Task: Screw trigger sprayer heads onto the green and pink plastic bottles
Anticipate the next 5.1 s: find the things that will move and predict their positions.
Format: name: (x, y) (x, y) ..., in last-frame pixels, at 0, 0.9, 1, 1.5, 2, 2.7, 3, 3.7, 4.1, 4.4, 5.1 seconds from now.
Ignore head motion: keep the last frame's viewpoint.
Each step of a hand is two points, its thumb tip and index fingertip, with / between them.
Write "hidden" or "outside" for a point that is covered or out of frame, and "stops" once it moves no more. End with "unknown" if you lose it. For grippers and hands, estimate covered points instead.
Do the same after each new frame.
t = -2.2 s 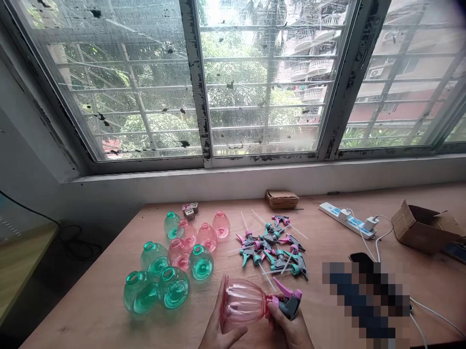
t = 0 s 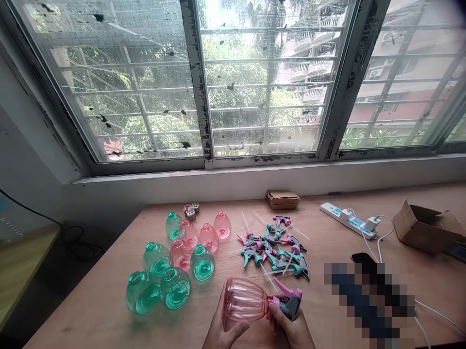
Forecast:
left hand: (244, 322)/(230, 279) (244, 323)/(231, 281) (247, 324)/(231, 280) (247, 324)/(230, 281) (246, 322)/(231, 281) (237, 313)/(227, 279) (241, 316)/(232, 281) (237, 314)/(231, 282) (239, 317)/(229, 279) (243, 321)/(231, 281) (239, 328)/(231, 282)

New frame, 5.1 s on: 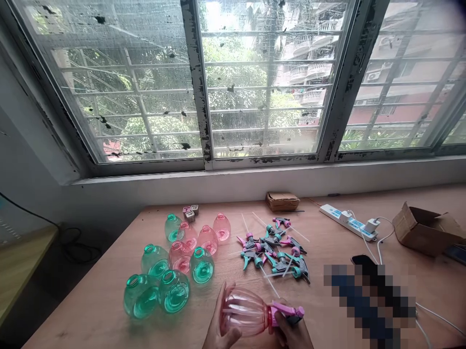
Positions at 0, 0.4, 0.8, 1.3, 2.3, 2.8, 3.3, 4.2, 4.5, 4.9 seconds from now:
pink plastic bottle: (245, 312) (247, 318) (262, 296) (315, 223) (316, 228) stops
pink and gray trigger sprayer head: (288, 314) (288, 302) (307, 286) (319, 203) stops
green plastic bottle: (201, 266) (201, 266) (201, 266) (201, 266) (201, 266) (201, 266) (215, 274) (229, 291) (245, 305) (244, 302)
teal and gray trigger sprayer head: (301, 269) (301, 269) (301, 269) (301, 269) (301, 269) (301, 269) (301, 269) (305, 298) (322, 303) (320, 304)
left hand: (238, 332)/(231, 284) outside/(236, 291) outside/(228, 284) (239, 313)/(232, 286) (237, 307)/(238, 292) (214, 284)/(201, 263) (221, 270)/(208, 254) (233, 302)/(217, 278) (249, 322)/(238, 287) (246, 313)/(234, 284)
right hand: (276, 307)/(268, 313) (277, 297)/(272, 319) (292, 282)/(287, 288) (309, 210)/(320, 214) (322, 311)/(328, 298) (340, 303)/(339, 292) (300, 288)/(301, 269) (312, 287)/(302, 285) (327, 283)/(316, 287) (318, 284)/(316, 296)

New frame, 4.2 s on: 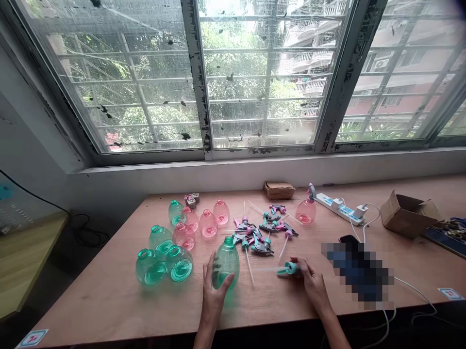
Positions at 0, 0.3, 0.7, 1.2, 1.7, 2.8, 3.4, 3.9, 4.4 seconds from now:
green plastic bottle: (226, 264) (240, 274) (240, 272) (244, 274) stops
teal and gray trigger sprayer head: (292, 269) (306, 272) (304, 273) (298, 276) (285, 278) (279, 281) stops
left hand: (230, 271)/(216, 253) (243, 286)/(234, 260) (241, 279)/(231, 258) (244, 282)/(230, 254) (247, 289)/(230, 254) stops
right hand: (299, 260)/(290, 260) (312, 257)/(303, 262) (305, 258)/(303, 268) (294, 261)/(293, 271) (277, 270)/(275, 269) (269, 279)/(268, 277) stops

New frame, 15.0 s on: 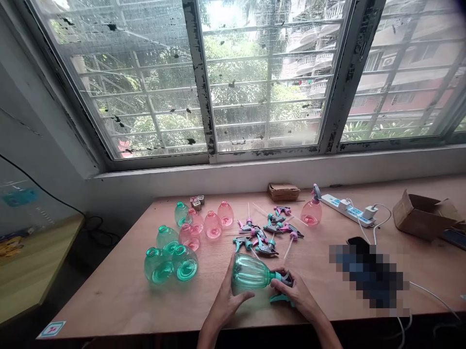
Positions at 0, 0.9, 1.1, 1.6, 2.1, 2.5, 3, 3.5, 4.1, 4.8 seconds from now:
green plastic bottle: (252, 272) (253, 276) (246, 274) (244, 279) stops
teal and gray trigger sprayer head: (284, 281) (285, 283) (280, 284) (278, 290) (278, 293) stops
left hand: (253, 292)/(235, 254) (255, 293)/(236, 253) (247, 284)/(233, 255) (246, 296)/(227, 264) (245, 296)/(227, 265) (247, 299)/(228, 264) (247, 298)/(227, 264) stops
right hand: (273, 280)/(270, 275) (275, 279)/(273, 275) (269, 279)/(267, 274) (266, 289)/(264, 282) stops

